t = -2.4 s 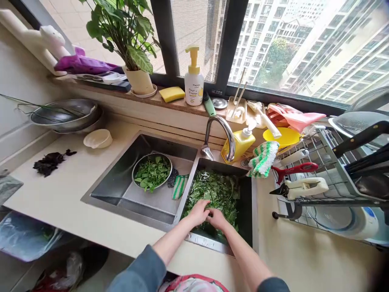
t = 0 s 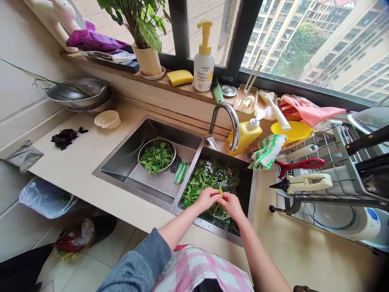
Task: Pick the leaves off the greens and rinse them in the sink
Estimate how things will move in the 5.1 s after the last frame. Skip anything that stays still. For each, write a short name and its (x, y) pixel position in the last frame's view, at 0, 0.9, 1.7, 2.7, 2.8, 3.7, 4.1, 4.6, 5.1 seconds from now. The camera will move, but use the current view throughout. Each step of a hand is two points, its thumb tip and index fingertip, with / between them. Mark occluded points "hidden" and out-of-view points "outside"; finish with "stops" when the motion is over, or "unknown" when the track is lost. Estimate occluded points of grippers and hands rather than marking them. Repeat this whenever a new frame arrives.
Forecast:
bunch of green sprigs: (219, 193) (219, 203) (219, 203) (219, 189) (219, 188) (221, 198) (217, 186) (199, 191) (198, 193)
left hand: (220, 196)/(221, 197) (222, 200)/(220, 201) (219, 203)/(217, 207) (219, 190)/(218, 195) (218, 191)/(217, 195) (221, 198)/(225, 194) (218, 186)/(218, 190) (203, 190)/(201, 194) (202, 191)/(201, 195)
right hand: (216, 199)/(218, 203) (225, 198)/(222, 200) (222, 195)/(220, 199) (223, 187)/(221, 187) (225, 182)/(223, 182) (227, 201)/(229, 208) (222, 184)/(218, 188) (224, 194)/(223, 196) (209, 200)/(210, 200)

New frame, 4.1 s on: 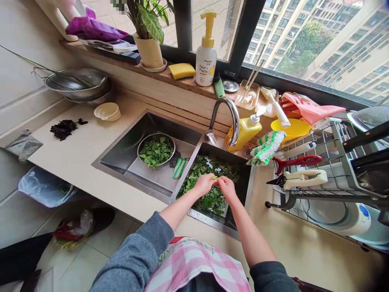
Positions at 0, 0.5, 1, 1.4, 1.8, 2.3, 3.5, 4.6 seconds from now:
bunch of green sprigs: (215, 180) (197, 185) (196, 187) (210, 191) (210, 195) (210, 187) (195, 185) hidden
left hand: (216, 180)/(216, 184) (201, 184)/(199, 187) (200, 185)/(199, 189) (211, 191)/(215, 187) (211, 196)/(211, 197) (214, 187)/(212, 191) (186, 168)/(189, 166) unknown
right hand: (220, 179)/(216, 183) (222, 189)/(221, 191) (207, 194)/(208, 195) (214, 193)/(215, 200) (213, 193)/(215, 199) (217, 181)/(214, 186) (203, 194)/(205, 198) (212, 185)/(212, 182)

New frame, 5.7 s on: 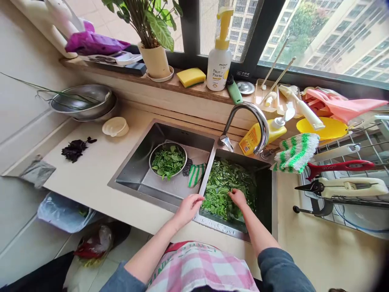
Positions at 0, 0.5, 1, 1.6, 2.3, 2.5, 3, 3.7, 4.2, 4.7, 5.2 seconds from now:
bunch of green sprigs: (229, 195) (234, 207) (216, 193) (231, 205) (228, 201) (226, 200) (232, 207) (219, 199) (221, 197) (221, 200) (223, 204)
left hand: (202, 202)/(206, 200) (230, 202)/(233, 203) (218, 188)/(218, 188) (232, 204)/(230, 204) (233, 212)/(229, 214) (229, 213)/(226, 214) (230, 205)/(229, 209) (212, 187)/(213, 187) (202, 188)/(204, 185) (208, 189)/(209, 188) (215, 196)/(215, 197)
right hand: (227, 193)/(230, 196) (244, 201)/(241, 205) (231, 202)/(232, 205) (236, 201)/(232, 202) (234, 194)/(231, 195) (229, 206)/(228, 208) (240, 192)/(238, 195) (225, 197)/(225, 207) (233, 199)/(234, 200) (232, 200)/(229, 205) (229, 205)/(231, 206)

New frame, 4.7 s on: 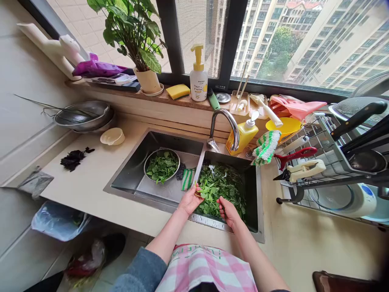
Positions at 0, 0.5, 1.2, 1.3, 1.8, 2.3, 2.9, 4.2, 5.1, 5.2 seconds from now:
bunch of green sprigs: (209, 195) (210, 198) (213, 199) (212, 200) (214, 202) (205, 192) (206, 195) (214, 196) stops
left hand: (196, 186)/(197, 184) (201, 190)/(202, 191) (217, 198)/(215, 197) (218, 200)/(215, 200) (218, 196)/(214, 199) (194, 174)/(196, 178) (191, 182)/(193, 186) (218, 198)/(217, 197) (217, 199)/(216, 201) (218, 199)/(216, 200)
right hand: (219, 195)/(217, 201) (216, 199)/(218, 201) (214, 205)/(213, 207) (212, 206)/(211, 208) (218, 195)/(219, 197) (213, 204)/(212, 204) (216, 193)/(215, 196) (219, 197)/(218, 204) (219, 198)/(221, 203) (219, 194)/(220, 199)

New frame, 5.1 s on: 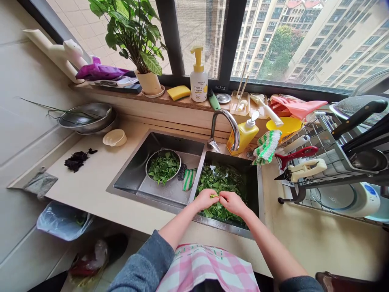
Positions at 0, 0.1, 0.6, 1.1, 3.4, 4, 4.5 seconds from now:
bunch of green sprigs: (215, 197) (215, 196) (211, 195) (206, 193) (64, 205) (136, 176) (163, 165)
left hand: (218, 199)/(217, 201) (219, 199)/(217, 200) (205, 184)/(206, 183) (198, 182)/(198, 181) (45, 222)/(54, 219) unknown
right hand: (220, 198)/(222, 203) (220, 194)/(221, 200) (221, 192)/(217, 192) (221, 196)/(219, 195) (57, 207)/(53, 209) (103, 179)/(103, 178) unknown

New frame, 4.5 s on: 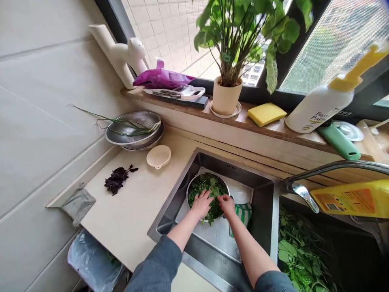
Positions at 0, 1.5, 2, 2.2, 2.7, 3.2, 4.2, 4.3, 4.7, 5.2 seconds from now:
pale green leaf: hidden (197, 248) (88, 279) hidden hidden hidden hidden hidden hidden hidden
leafy green stem: hidden hidden hidden hidden hidden (300, 281) outside outside outside (308, 291)
left hand: (209, 209)/(216, 199) (202, 260)/(203, 255) outside/(104, 287) unknown

